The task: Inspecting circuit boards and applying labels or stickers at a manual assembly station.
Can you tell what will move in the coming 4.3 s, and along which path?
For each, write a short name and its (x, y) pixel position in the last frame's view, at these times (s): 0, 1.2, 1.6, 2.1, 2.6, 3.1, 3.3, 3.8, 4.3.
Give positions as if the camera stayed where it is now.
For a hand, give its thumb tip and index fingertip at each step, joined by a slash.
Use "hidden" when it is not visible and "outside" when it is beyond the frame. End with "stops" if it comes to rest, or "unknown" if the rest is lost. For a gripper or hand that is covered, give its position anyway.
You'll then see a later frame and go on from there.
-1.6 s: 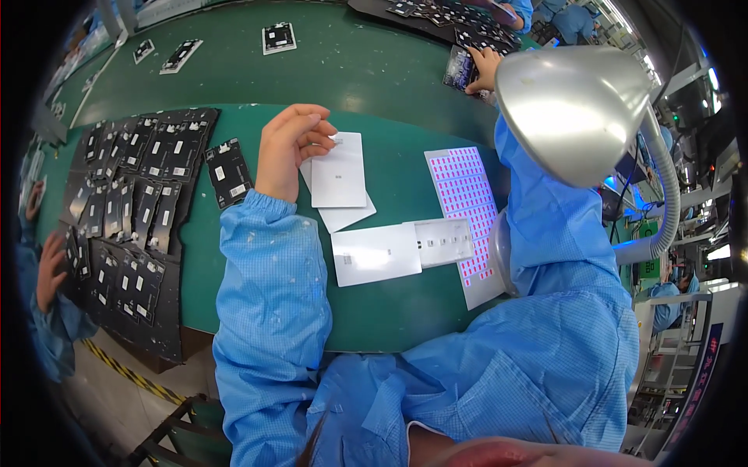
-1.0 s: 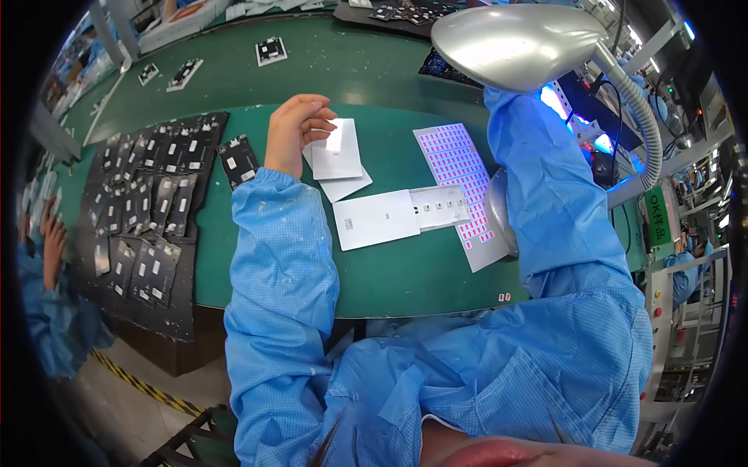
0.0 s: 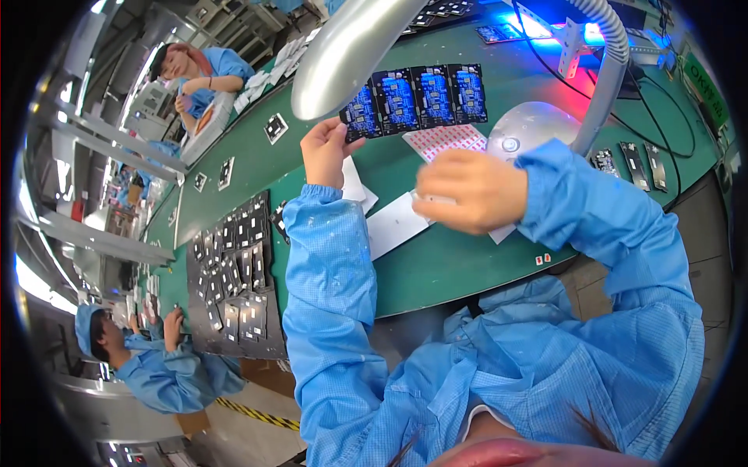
black circuit board panel: (414, 99) (419, 128) (466, 174) (452, 175) (450, 174) (439, 172) (452, 165) (446, 169) (440, 172)
left hand: (340, 126)/(344, 121) (346, 179)/(347, 170) (386, 209)/(381, 194) (395, 203)/(369, 192) (392, 203)/(365, 190) (379, 202)/(356, 193) (385, 206)/(363, 192) (408, 215)/(379, 183) (394, 202)/(381, 187)
right hand: (440, 202)/(419, 195) (500, 140)/(486, 95) (512, 135)/(502, 99) (507, 138)/(499, 105) (508, 145)/(496, 106) (498, 149)/(489, 110) (505, 140)/(496, 105) (503, 150)/(494, 121) (505, 145)/(497, 128)

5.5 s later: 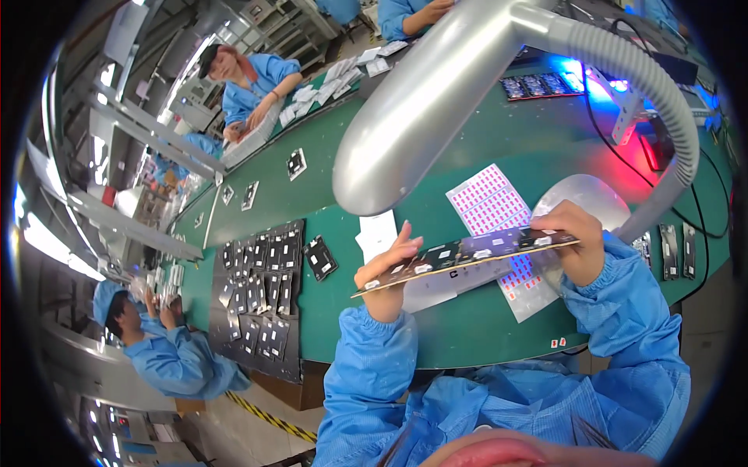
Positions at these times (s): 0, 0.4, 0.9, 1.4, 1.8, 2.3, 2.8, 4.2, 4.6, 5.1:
black circuit board panel: (467, 255) (466, 292) (499, 283) (478, 260) (404, 261) (332, 230) (347, 211) (300, 208) (290, 175) (383, 214)
small black circuit board: hidden (254, 314) (234, 364) (211, 325) (219, 319) hidden hidden hidden hidden hidden
small black circuit board: hidden hidden hidden hidden hidden hidden hidden hidden (283, 212) (209, 283)
left hand: (405, 252)/(407, 243) (262, 296)/(255, 284) (221, 367)/(234, 351) (210, 331)/(213, 336) (225, 312)/(220, 313) (312, 265)/(318, 252) (281, 223)/(280, 227) (308, 233)/(310, 220) (281, 212)/(277, 204) (213, 297)/(206, 290)
right hand: (552, 237)/(540, 223) (537, 279)/(526, 272) (537, 284)/(528, 280) (526, 270)/(520, 255) (453, 268)/(453, 259) (380, 226)/(378, 226) (374, 219)/(382, 217) (317, 231)/(312, 215) (294, 189)/(296, 179) (386, 223)/(378, 206)

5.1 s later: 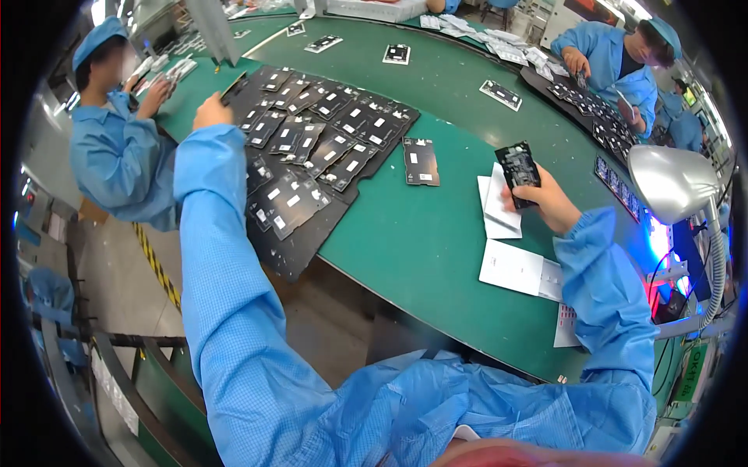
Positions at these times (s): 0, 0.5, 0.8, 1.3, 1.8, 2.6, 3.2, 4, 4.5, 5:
black circuit board panel: (519, 174) (563, 187) (579, 200) (601, 209) (609, 221) (588, 238) (599, 239) (599, 245) (600, 242) (597, 234)
white plastic housing: (504, 196) (504, 196) (504, 196) (545, 174) (604, 214) (586, 229) (601, 233) (605, 235) (609, 234) (600, 232)
white plastic housing: (499, 219) (499, 219) (499, 219) (565, 203) hidden hidden hidden (603, 215) stops
small black circuit board: (233, 86) (298, 81) hidden hidden hidden hidden hidden hidden hidden hidden
left hand: (224, 104)/(221, 92) (313, 85)/(296, 67) (464, 168)/(508, 170) (541, 190)/(544, 168) (591, 172)/(611, 201) (592, 234)/(596, 222) (608, 248)/(610, 232) (611, 271)/(620, 242) (617, 261)/(617, 235) (609, 238)/(606, 230)
right hand: (519, 184)/(515, 164) (562, 205)/(560, 193) (572, 225)/(572, 205) (597, 231)/(595, 222) (593, 243)/(614, 241) (573, 274)/(610, 221) (579, 281)/(603, 237) (579, 291)/(597, 251) (580, 289)/(595, 249) (584, 278)/(615, 228)

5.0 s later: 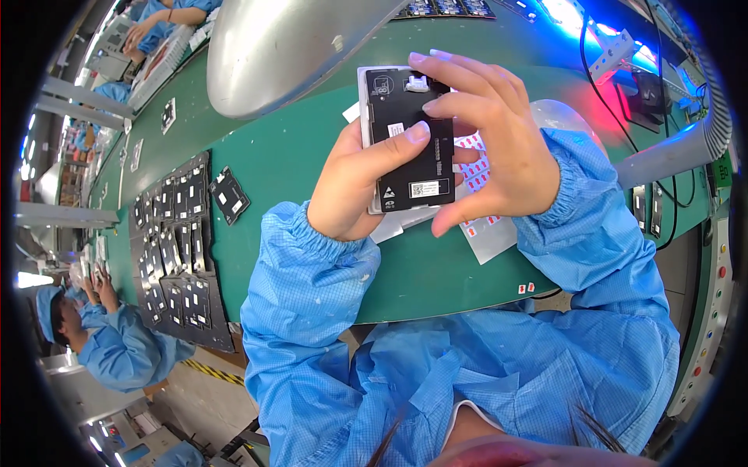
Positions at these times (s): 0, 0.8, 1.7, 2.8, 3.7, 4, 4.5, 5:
black circuit board panel: (409, 138) (440, 164) (437, 151) (425, 109) (419, 103) (417, 105) (422, 100) (414, 138)
white plastic housing: (400, 140) (433, 157) (433, 141) (425, 109) (420, 106) (418, 108) (422, 103) (412, 127)
left hand: (427, 134)/(439, 104) (429, 193)/(442, 176) (432, 173)/(447, 143) (427, 126)/(419, 87) (433, 133)/(414, 85) (433, 137)/(412, 92) (426, 161)/(404, 85) (374, 138)/(376, 93)
right hand: (443, 209)/(430, 106) (458, 152)/(436, 125) (475, 138)/(436, 103) (455, 143)/(457, 44) (459, 122)/(446, 54) (457, 134)/(446, 59) (461, 112)/(447, 54) (459, 134)/(439, 98)

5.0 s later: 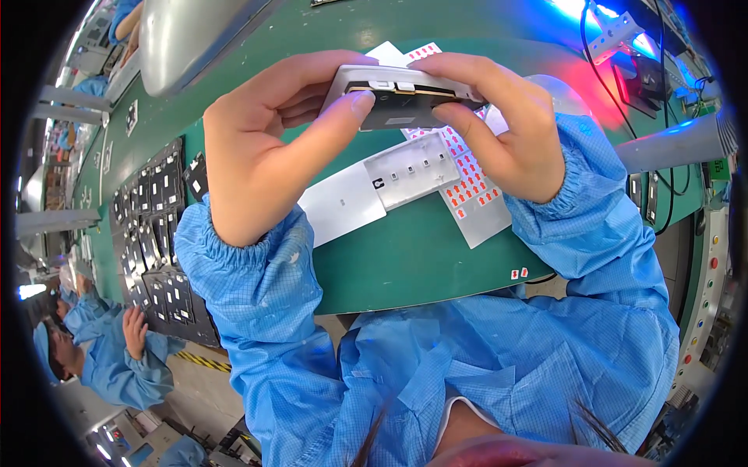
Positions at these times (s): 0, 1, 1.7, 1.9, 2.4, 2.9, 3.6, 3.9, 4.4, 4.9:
black circuit board panel: (403, 105) (274, 53) (226, 56) (213, 58) (179, 65) stops
white plastic housing: (401, 91) (277, 58) (228, 60) (214, 61) (179, 67) stops
white plastic housing: (389, 56) (389, 56) (391, 74) (387, 143) (369, 171) stops
left hand: (355, 107)/(357, 57) (212, 69)/(230, 64) (364, 115)/(361, 51) (354, 134)/(367, 78) (347, 71)/(357, 62) (351, 62)/(361, 55) (357, 68)/(367, 57) (346, 72)/(355, 62) stops
right hand: (452, 105)/(431, 64) (456, 110)/(442, 40) (435, 113)/(430, 65) (394, 67)/(384, 23) outside outside outside outside (446, 1)/outside (437, 7)/outside

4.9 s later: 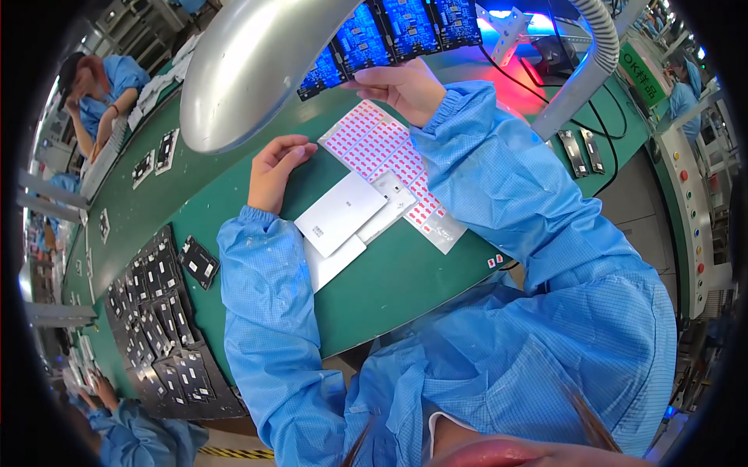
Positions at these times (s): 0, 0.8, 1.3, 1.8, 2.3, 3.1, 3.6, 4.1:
black circuit board panel: (392, 35) (337, 77) (261, 162) (327, 191) (315, 200) (281, 161) (275, 174) (297, 130)
left hand: (299, 149)/(304, 140) (295, 151)/(294, 137) (241, 225)/(235, 209) (266, 247)/(247, 230) (256, 246)/(236, 233) (251, 230)/(250, 214) (241, 228)/(238, 209) (140, 242)/(134, 239)
right hand: (358, 74)/(349, 66) (326, 137)/(318, 118) (350, 92)/(325, 107) (359, 89)/(337, 106) (366, 85)/(341, 110) (359, 99)/(339, 120) (347, 128)/(333, 121) (356, 119)/(345, 108)

